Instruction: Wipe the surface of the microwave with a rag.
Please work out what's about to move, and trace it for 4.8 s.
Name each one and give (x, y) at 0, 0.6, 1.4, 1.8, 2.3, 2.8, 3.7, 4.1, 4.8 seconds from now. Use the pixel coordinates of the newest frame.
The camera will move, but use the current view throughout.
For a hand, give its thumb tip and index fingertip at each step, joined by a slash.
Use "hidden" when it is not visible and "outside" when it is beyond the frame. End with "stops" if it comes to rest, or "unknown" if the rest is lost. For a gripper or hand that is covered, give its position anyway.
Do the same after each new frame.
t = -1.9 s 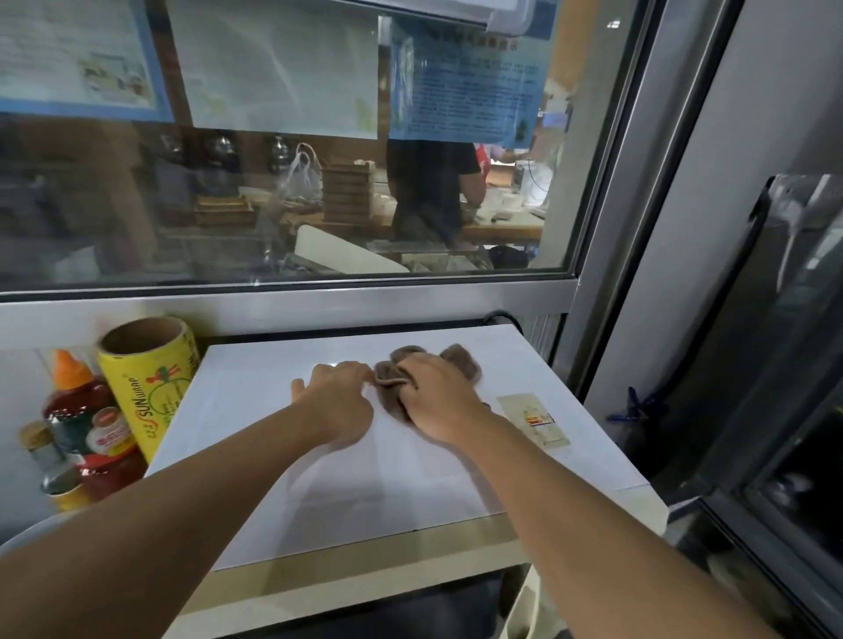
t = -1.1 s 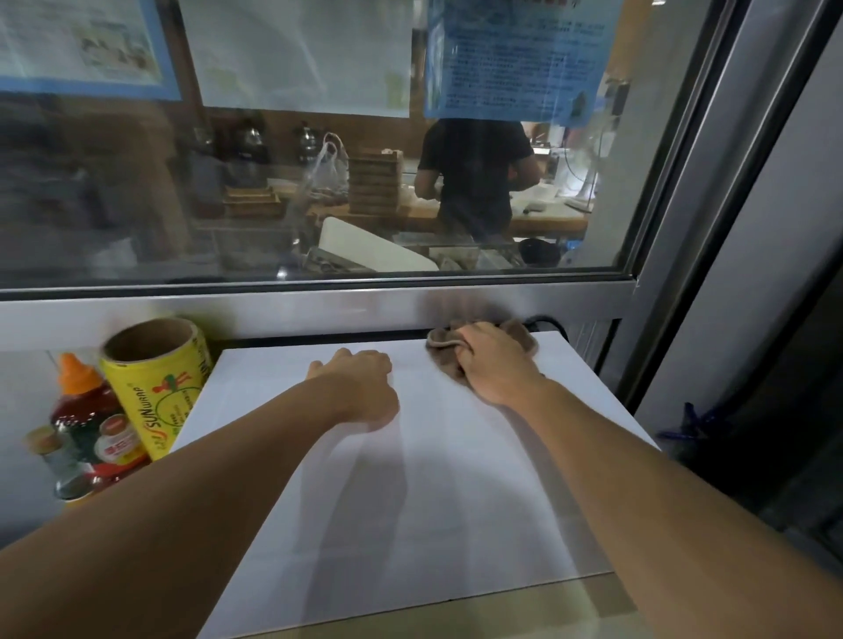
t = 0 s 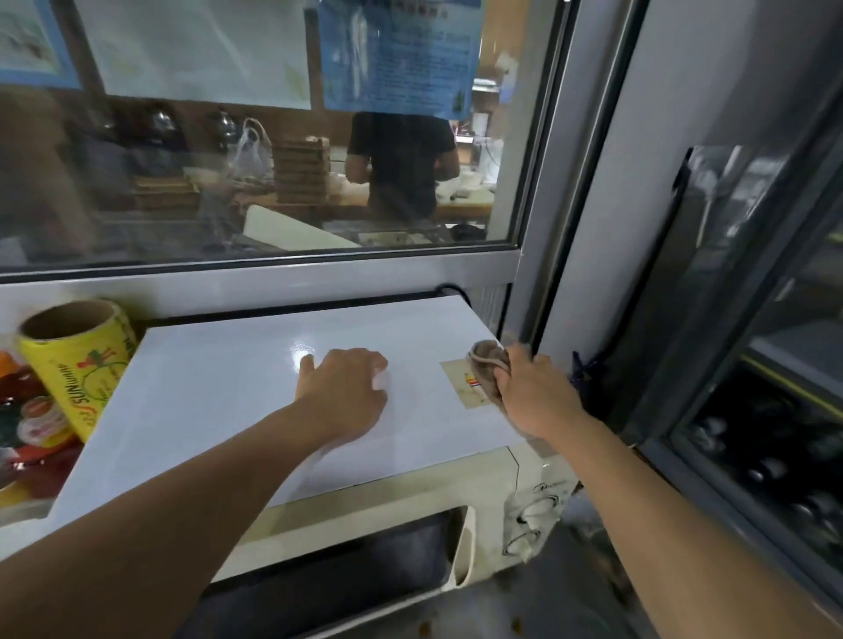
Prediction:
brown cleaning rag: (491, 368) (443, 308) (502, 381) (532, 434) (525, 455) (511, 483) (528, 468) (519, 484) (564, 478)
left hand: (374, 380)/(385, 356) (398, 374)/(405, 347) (396, 401)/(410, 372) (335, 533)/(343, 460) (344, 505)/(329, 477) (368, 494)/(377, 471) (407, 497)/(444, 459) (404, 489)/(441, 455) (406, 488)/(443, 448)
right hand: (497, 362)/(508, 356) (445, 301)/(455, 298) (510, 379)/(515, 365) (521, 440)/(532, 407) (501, 459)/(517, 415) (485, 501)/(532, 455) (504, 484)/(561, 448) (482, 496)/(541, 455) (538, 486)/(596, 456)

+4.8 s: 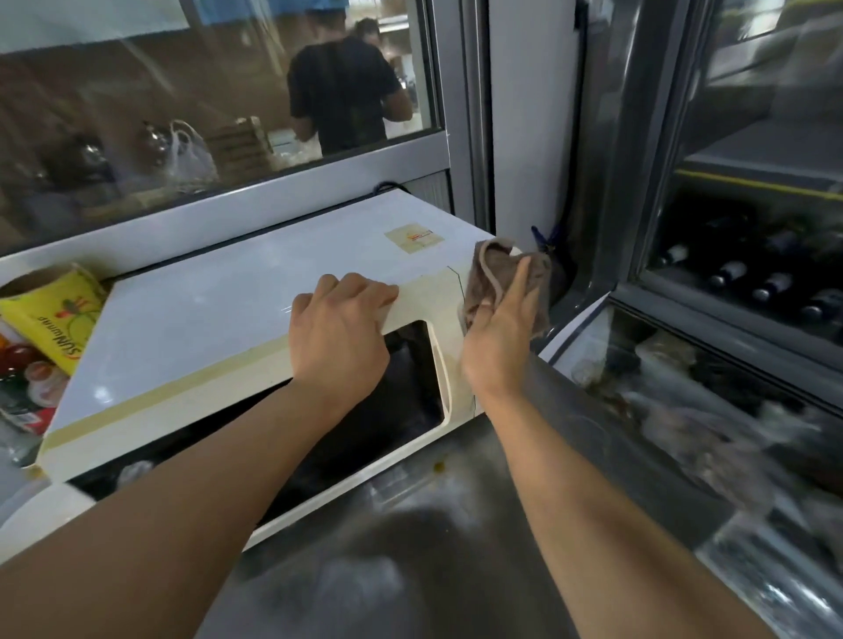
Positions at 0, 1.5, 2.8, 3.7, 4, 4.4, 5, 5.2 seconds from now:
brown cleaning rag: (506, 285) (523, 350) (507, 303) (462, 369) (464, 377) (457, 378) (469, 391) (469, 394)
left hand: (361, 315)/(387, 279) (354, 331)/(381, 294) (359, 340)/(382, 296) (356, 336)/(382, 294) stops
right hand: (486, 299)/(528, 256) (515, 348)/(532, 328) (500, 341)/(501, 303) (445, 395)/(449, 376) (441, 393)/(448, 379) (445, 397)/(449, 390) (461, 414)/(463, 384) (467, 418)/(467, 394)

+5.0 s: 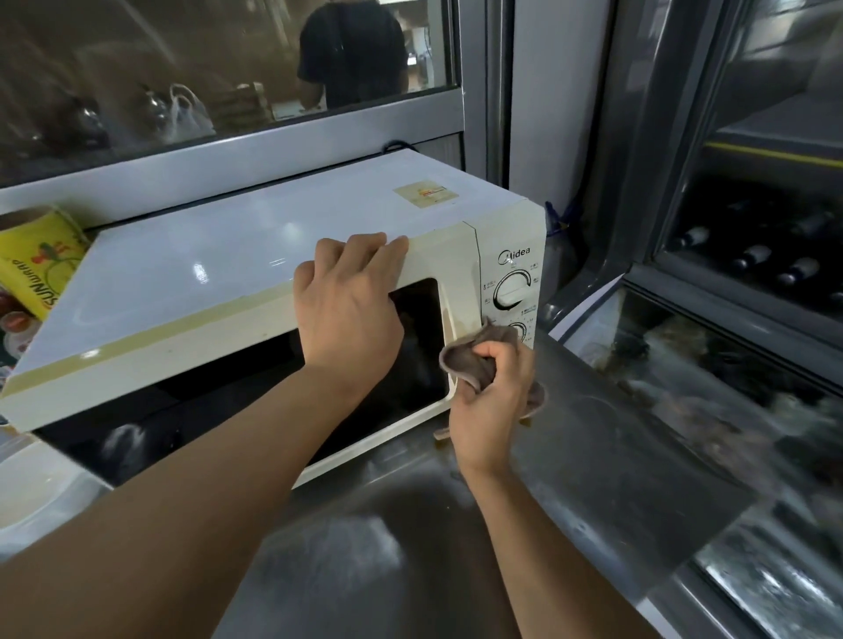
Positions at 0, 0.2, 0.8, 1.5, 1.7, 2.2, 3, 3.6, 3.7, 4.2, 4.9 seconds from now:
brown cleaning rag: (479, 358) (479, 362) (483, 330) (505, 349) (492, 347) (526, 342) (501, 355) (489, 380) (484, 408) (525, 363) (486, 399)
right hand: (469, 383)/(473, 351) (476, 388)/(476, 362) (484, 363)/(490, 313) (512, 320)/(519, 303) (489, 341)/(489, 320) (548, 332)/(545, 315) (486, 361)/(488, 342) (484, 386)/(488, 363) (491, 398)/(489, 381) (530, 355)/(531, 341) (498, 391)/(502, 377)

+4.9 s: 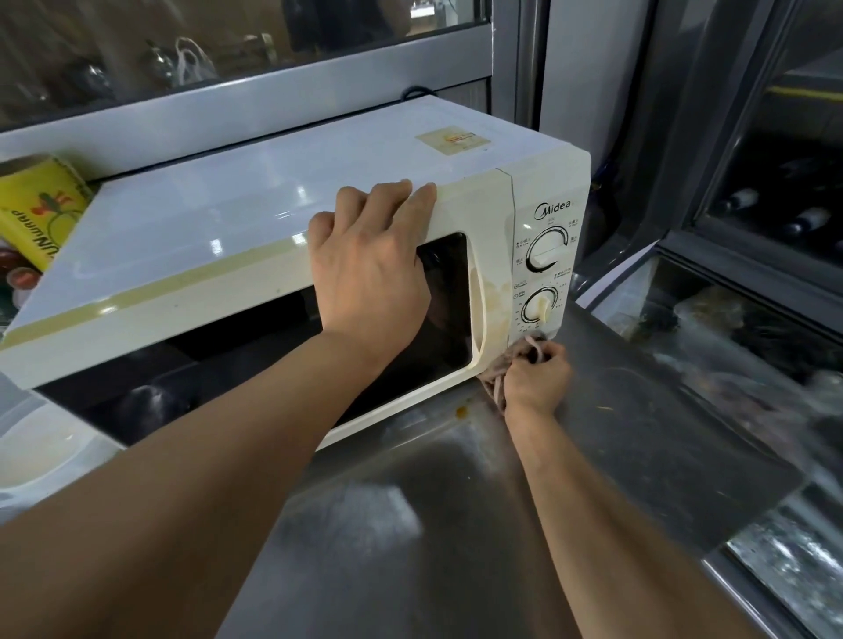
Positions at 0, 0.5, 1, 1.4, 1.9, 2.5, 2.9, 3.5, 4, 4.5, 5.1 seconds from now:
brown cleaning rag: (510, 369) (462, 392) (484, 331) (486, 357) (606, 246) (579, 181) (524, 124) (507, 125) (460, 109) (439, 102) (509, 128)
left hand: (388, 245)/(417, 180) (382, 252)/(415, 185) (381, 261)/(415, 187) (379, 260)/(416, 190) (437, 177)/(443, 163) (529, 165)/(513, 149) (531, 173)/(516, 134) (468, 138)/(462, 128) (436, 124)/(430, 108) (435, 119)/(431, 103) (461, 128)/(459, 132)
right hand: (524, 360)/(528, 346) (469, 371)/(477, 366) (492, 311)/(505, 289) (491, 354)/(499, 327) (629, 204)/(634, 168) (565, 135)/(556, 133) (514, 116)/(503, 115) (504, 120)/(485, 109) (455, 102)/(437, 95) (433, 93)/(421, 93) (502, 117)/(485, 114)

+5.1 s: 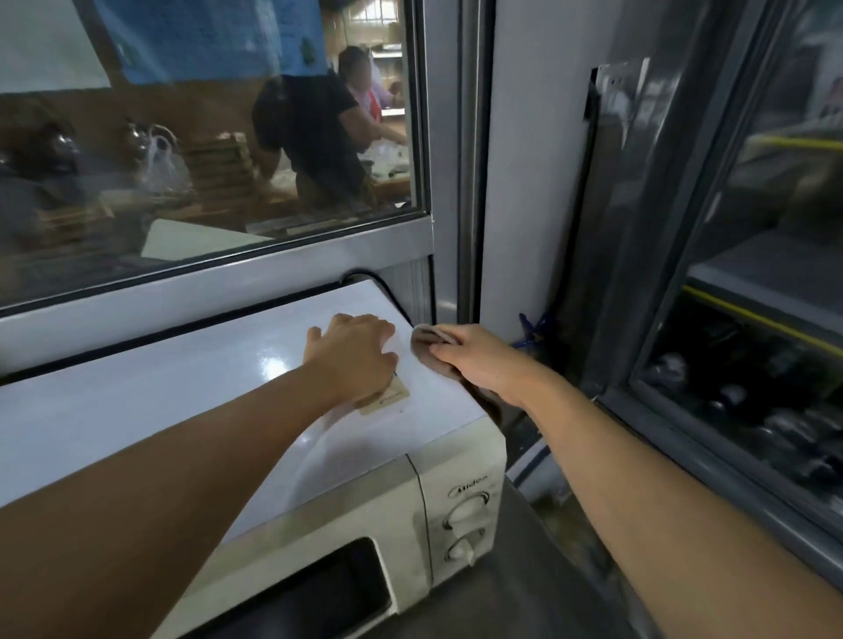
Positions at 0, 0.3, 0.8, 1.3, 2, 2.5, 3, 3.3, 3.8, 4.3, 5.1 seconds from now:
brown cleaning rag: (436, 350) (498, 427) (499, 527) (499, 522) (478, 600) (422, 628) outside outside outside outside outside
left hand: (388, 348)/(388, 341) (427, 409)/(420, 403) (454, 448)/(434, 448) (453, 445)/(434, 444) (408, 480)/(414, 458) (219, 562)/(246, 517) outside/(129, 573) outside/(64, 607) outside outside outside
right hand: (428, 344)/(413, 330) (474, 394)/(452, 375) (504, 486)/(480, 467) (506, 484)/(483, 460) (491, 604)/(477, 583) (436, 609)/(445, 572) outside/(354, 637) outside/(333, 638) outside/(368, 623) outside outside

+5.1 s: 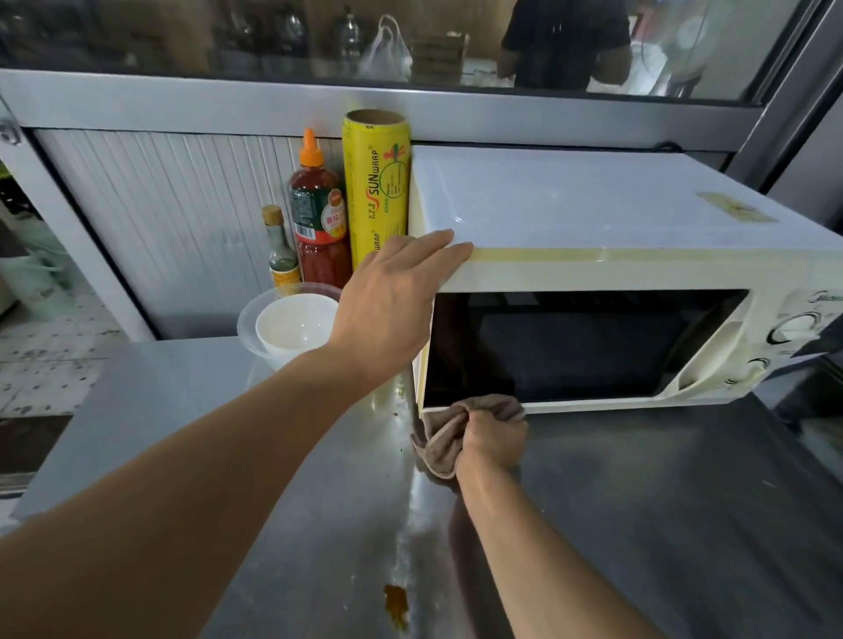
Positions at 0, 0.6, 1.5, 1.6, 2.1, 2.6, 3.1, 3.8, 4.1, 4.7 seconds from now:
brown cleaning rag: (457, 428) (417, 422) (436, 377) (431, 389) (450, 432) (511, 397) (486, 419) (503, 441) (490, 486) (591, 476)
left hand: (416, 280)/(463, 236) (393, 296)/(459, 235) (390, 318)/(458, 238) (390, 321)/(457, 236) (399, 329)/(457, 238) (455, 358)/(461, 286) (442, 354)/(445, 337) (326, 382)/(323, 381) (279, 307)/(283, 295) (379, 544)/(429, 411)
right hand: (469, 418)/(483, 406) (425, 398)/(434, 390) (447, 347)/(465, 342) (444, 369)/(461, 366) (455, 404)/(462, 394) (510, 404)/(533, 368) (526, 369)/(523, 386) (638, 272)/(639, 288) (681, 285)/(691, 353) outside/(745, 217)

